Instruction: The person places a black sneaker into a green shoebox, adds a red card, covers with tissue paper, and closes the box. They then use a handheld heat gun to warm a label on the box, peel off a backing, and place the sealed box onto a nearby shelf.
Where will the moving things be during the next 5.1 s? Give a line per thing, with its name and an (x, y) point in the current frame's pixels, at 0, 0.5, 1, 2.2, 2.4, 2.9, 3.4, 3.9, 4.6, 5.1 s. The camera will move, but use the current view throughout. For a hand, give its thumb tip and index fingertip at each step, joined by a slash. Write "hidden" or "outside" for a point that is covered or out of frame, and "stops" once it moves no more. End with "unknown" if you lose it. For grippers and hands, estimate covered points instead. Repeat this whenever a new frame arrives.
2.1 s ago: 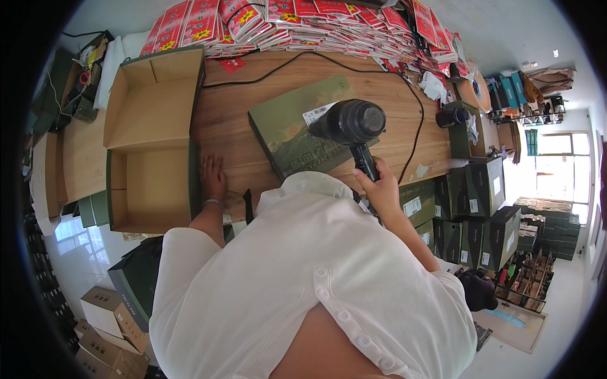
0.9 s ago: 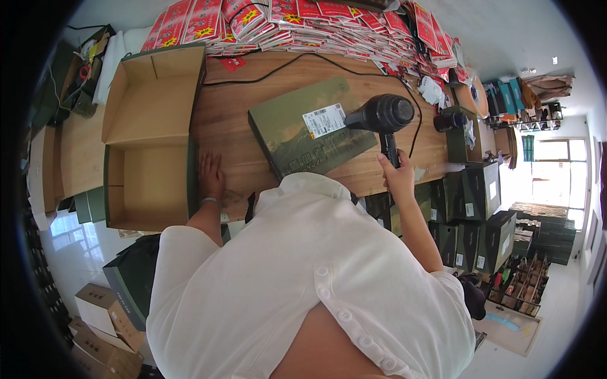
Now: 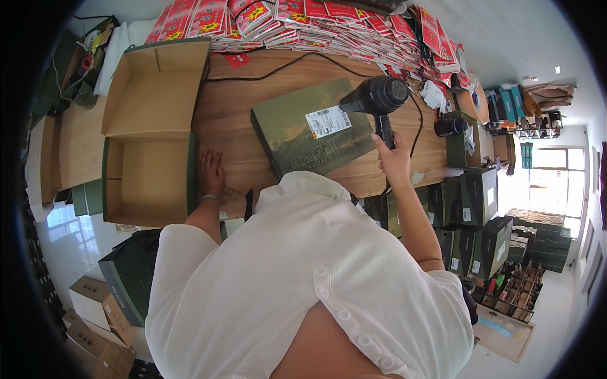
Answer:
black hair dryer: (377, 99) (359, 102) (351, 113) (384, 115) (381, 111) (369, 106) (362, 115) (369, 112) (365, 107) (375, 111)
right hand: (374, 136)/(380, 138) (359, 145)/(366, 146) (353, 158)/(362, 157) (380, 154)/(386, 154) (378, 148)/(385, 149) (368, 147)/(378, 145) (360, 159)/(372, 155) (368, 153)/(377, 151) (363, 151)/(374, 144) (372, 152)/(382, 148)

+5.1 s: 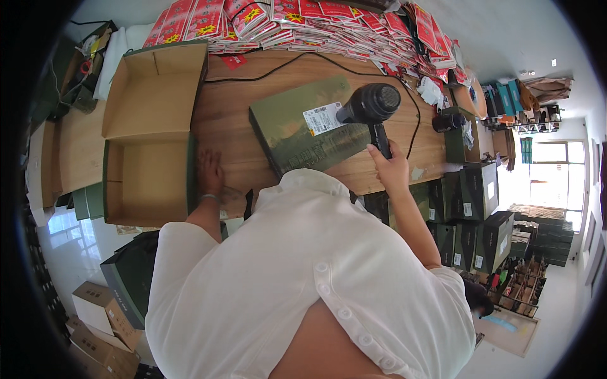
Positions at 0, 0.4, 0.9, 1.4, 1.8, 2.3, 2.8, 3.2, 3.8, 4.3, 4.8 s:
black hair dryer: (371, 106) (366, 108) (353, 97) (359, 101) (364, 105) (357, 106) (356, 96) (363, 97) (364, 106) (365, 106) (410, 114)
left hand: (216, 167)/(218, 152) (215, 167)/(218, 152) (217, 166)/(218, 151) (216, 166)/(218, 152) (216, 167)/(219, 153) (216, 166)/(218, 152) (217, 166)/(219, 152) (215, 165)/(217, 151) (214, 166)/(217, 150) (214, 167)/(217, 152) (246, 139)/(236, 138)
right hand: (369, 146)/(379, 143) (370, 149)/(376, 150) (357, 141)/(368, 137) (363, 142)/(372, 142) (369, 144)/(376, 146) (362, 146)/(371, 147) (359, 136)/(367, 140) (364, 138)/(370, 137) (365, 148)/(372, 146) (368, 147)/(373, 156) (410, 133)/(401, 142)

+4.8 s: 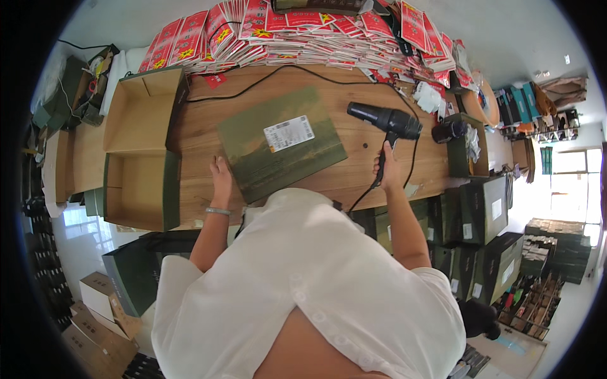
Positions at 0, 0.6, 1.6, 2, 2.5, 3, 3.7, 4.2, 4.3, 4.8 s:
black hair dryer: (390, 121) (374, 115) stops
left hand: (220, 158)/(215, 156) (227, 161)/(216, 163) (234, 158)/(225, 160) (234, 158)/(224, 158) (236, 158)/(226, 157) stops
right hand: (388, 143)/(380, 154) (366, 131)/(376, 124) (304, 122)/(297, 113) (307, 119)/(307, 114) (276, 170)/(278, 167) (297, 136)/(302, 128) (307, 128)/(311, 126) (292, 131)/(297, 131) (290, 130)/(292, 132) (296, 128)/(295, 130)

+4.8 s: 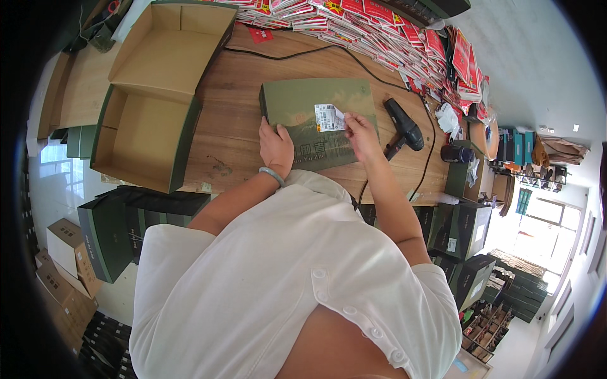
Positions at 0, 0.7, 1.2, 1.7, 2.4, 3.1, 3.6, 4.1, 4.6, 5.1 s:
white shipping label: (330, 118) (334, 118) (348, 124) (348, 124) (348, 124) (328, 118) stops
left hand: (280, 125)/(264, 118) (284, 122)/(269, 109) (343, 162)/(345, 157) (341, 162)/(346, 160) (344, 157)/(340, 150) (295, 132)/(296, 122) (294, 132)/(296, 124) (294, 132)/(296, 125) (294, 132)/(296, 125) (306, 133)/(306, 117)
right hand: (348, 115)/(344, 116) (351, 127)/(347, 126) (351, 163)/(352, 159) (354, 165)/(355, 161) (357, 154)/(359, 150) (340, 116)/(342, 116) (343, 114)/(348, 107) (346, 126)/(351, 120) (351, 116)/(351, 117) (348, 121)/(352, 118)

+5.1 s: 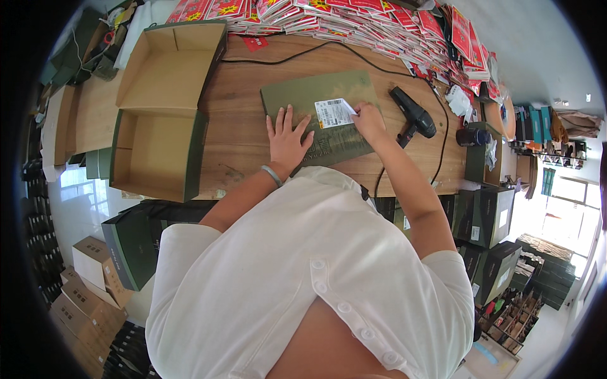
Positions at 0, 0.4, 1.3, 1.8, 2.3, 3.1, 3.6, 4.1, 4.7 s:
closed green shoebox: (323, 117) (323, 117) (323, 117) (323, 117) (323, 117) (328, 117) (312, 130) (301, 182) (287, 178)
white shipping label: (335, 113) (330, 114) (395, 125) (492, 157) (485, 149) hidden hidden hidden hidden
right hand: (351, 115)/(356, 111) (344, 114)/(348, 116) (400, 139)/(405, 138) (483, 157)/(487, 167) (480, 153)/(485, 160) (411, 95)/(411, 85) (348, 89)/(351, 80) (372, 182)/(367, 184) (343, 152)/(342, 139)

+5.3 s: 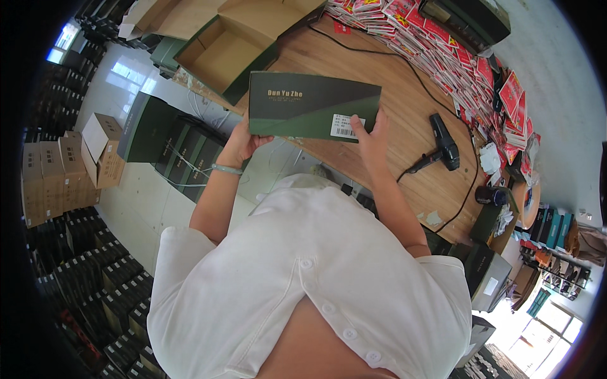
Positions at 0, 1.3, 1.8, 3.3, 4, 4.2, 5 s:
closed green shoebox: (314, 106) (309, 125) (288, 148) (139, 270) (94, 235) (85, 222) (70, 132)
left hand: (250, 105)/(268, 112) (259, 144)/(268, 140) (234, 175)/(249, 168) (154, 303)/(156, 293) (102, 257)/(105, 251) (90, 242)/(93, 238) (67, 152)/(69, 150)
right hand: (351, 118)/(370, 100) (375, 119)/(347, 132) (338, 106)/(319, 133) (107, 243)/(128, 250) (72, 219)/(86, 223) (67, 202)/(80, 208) (66, 109)/(73, 119)

